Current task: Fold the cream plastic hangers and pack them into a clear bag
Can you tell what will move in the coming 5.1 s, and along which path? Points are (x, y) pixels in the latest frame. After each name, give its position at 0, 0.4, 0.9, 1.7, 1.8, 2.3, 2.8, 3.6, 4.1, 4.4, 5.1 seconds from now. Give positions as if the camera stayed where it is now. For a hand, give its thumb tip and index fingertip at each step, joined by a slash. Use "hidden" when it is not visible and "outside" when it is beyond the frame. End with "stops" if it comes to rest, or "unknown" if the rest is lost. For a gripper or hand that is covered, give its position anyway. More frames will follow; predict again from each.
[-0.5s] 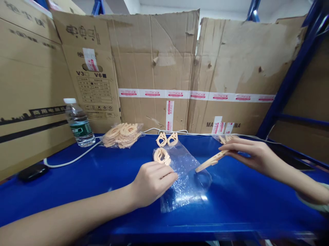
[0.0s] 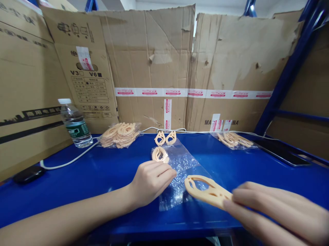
cream folded plastic hanger: (193, 160) (183, 160) (182, 167) (182, 167) (182, 167) (182, 167) hidden hidden hidden hidden hidden
cream folded plastic hanger: (171, 137) (171, 137) (171, 137) (191, 145) (198, 146) (203, 194) (182, 167) (180, 164) stops
clear plastic bag with hangers: (176, 174) (174, 173) (177, 168) (173, 176) (173, 176) (173, 176) (169, 176) (173, 177) (171, 175) stops
left hand: (174, 174)/(176, 175) (176, 176)/(177, 179) (191, 211)/(191, 185) (196, 232)/(186, 194) (197, 229)/(186, 192) (202, 229)/(189, 196) (200, 228)/(189, 198) (196, 226)/(188, 196) (198, 225)/(187, 195) (177, 212)/(174, 194) (158, 188)/(167, 192)

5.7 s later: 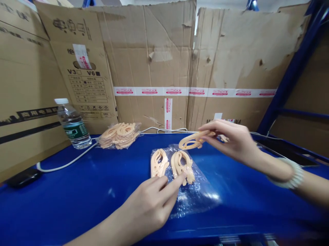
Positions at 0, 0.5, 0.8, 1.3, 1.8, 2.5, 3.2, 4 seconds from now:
cream folded plastic hanger: (194, 140) (184, 167) (176, 187) (177, 169) (178, 174) (175, 170) hidden hidden
clear plastic bag with hangers: (181, 180) (177, 179) (175, 177) (169, 182) (170, 175) (170, 168) (153, 137) (152, 136)
left hand: (173, 191)/(178, 188) (169, 188)/(178, 179) (170, 183)/(176, 179) (164, 182)/(171, 184) (158, 186)/(166, 190) (151, 179)/(162, 183) (141, 140)/(143, 141) (142, 138)/(142, 136)

